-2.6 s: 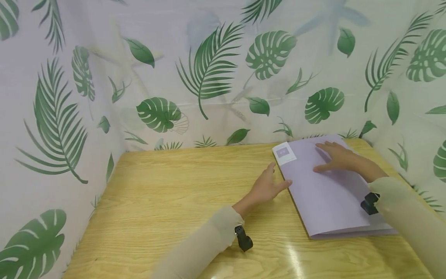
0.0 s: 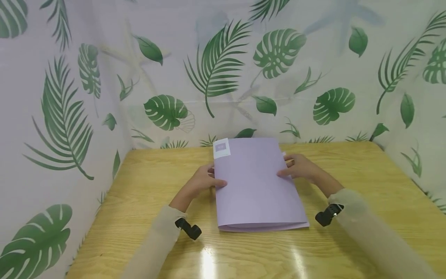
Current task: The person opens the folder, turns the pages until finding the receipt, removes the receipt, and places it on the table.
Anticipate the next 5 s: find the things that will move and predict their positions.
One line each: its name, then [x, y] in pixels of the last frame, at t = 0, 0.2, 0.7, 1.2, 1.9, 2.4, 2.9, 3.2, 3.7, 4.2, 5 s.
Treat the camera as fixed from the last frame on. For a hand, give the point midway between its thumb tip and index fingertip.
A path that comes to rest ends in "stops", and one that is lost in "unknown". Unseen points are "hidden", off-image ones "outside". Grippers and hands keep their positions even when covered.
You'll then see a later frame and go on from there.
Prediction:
purple folder: [256, 183] [252, 184] [251, 185] [249, 184] [250, 183] [250, 183] [250, 183] [250, 183] [250, 183] [252, 181] [243, 177]
left hand: [230, 170] [227, 172] [224, 171] [228, 176] [238, 190] [242, 196] [249, 205] [248, 205] [249, 204] [249, 202] [250, 170]
right hand: [283, 163] [279, 165] [276, 173] [275, 174] [281, 180] [287, 190] [287, 191] [287, 192] [288, 192] [285, 192] [289, 195]

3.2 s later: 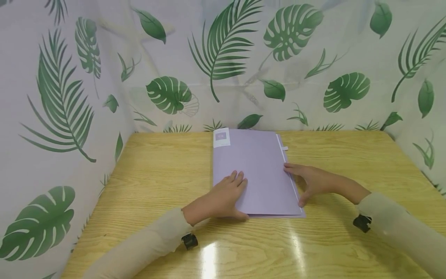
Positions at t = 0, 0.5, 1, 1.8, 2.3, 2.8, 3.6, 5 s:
purple folder: [255, 172] [255, 172] [257, 170] [248, 166] [239, 174] [224, 169] [217, 173] [215, 176]
left hand: [252, 193] [253, 193] [254, 191] [256, 160] [222, 144] [185, 148] [149, 175] [160, 184]

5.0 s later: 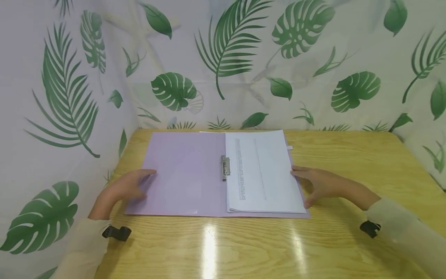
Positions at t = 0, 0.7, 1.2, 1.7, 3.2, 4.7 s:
left hand: [163, 181] [182, 162] [227, 161] [254, 181] unknown
right hand: [297, 185] [298, 185] [299, 185] [299, 185] [285, 138] [284, 138]

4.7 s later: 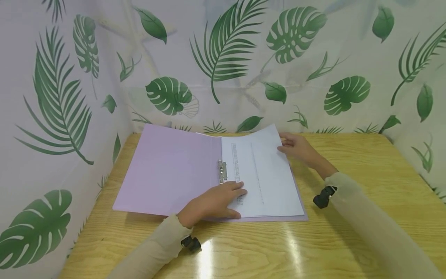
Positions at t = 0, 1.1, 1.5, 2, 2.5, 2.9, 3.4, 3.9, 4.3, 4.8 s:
white sheet with a printed chart: [259, 174] [257, 173] [255, 173] [252, 173] [247, 171] [244, 170] [230, 169] [212, 168] [209, 170] [203, 174]
right hand: [280, 141] [282, 158] [274, 163] [265, 162] [258, 158] [256, 161] [248, 165] [242, 170] [242, 172] [253, 158]

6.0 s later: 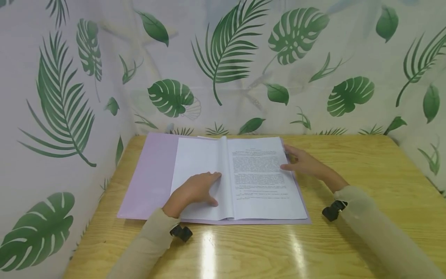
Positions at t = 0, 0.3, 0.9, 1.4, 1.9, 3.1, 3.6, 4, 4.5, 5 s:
white sheet with printed text: [263, 177] [263, 178] [265, 176] [263, 176] [262, 176] [259, 174] [250, 170] [244, 167] [237, 163] [213, 165]
right hand: [283, 154] [282, 155] [285, 150] [284, 152] [281, 155] [276, 167] unknown

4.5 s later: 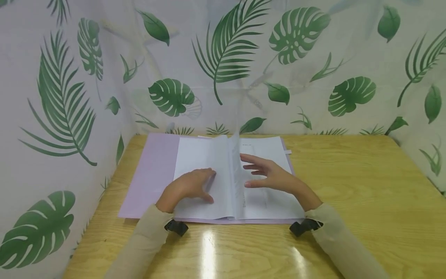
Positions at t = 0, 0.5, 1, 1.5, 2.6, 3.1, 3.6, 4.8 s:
white sheet with printed text: [237, 163] [213, 165] [206, 173] [205, 175] stops
left hand: [222, 182] [203, 154] [222, 163] [227, 179] [224, 184] [224, 183] unknown
right hand: [248, 168] [243, 175] [242, 176] [247, 168] [284, 156] [280, 151] [279, 151] [277, 139]

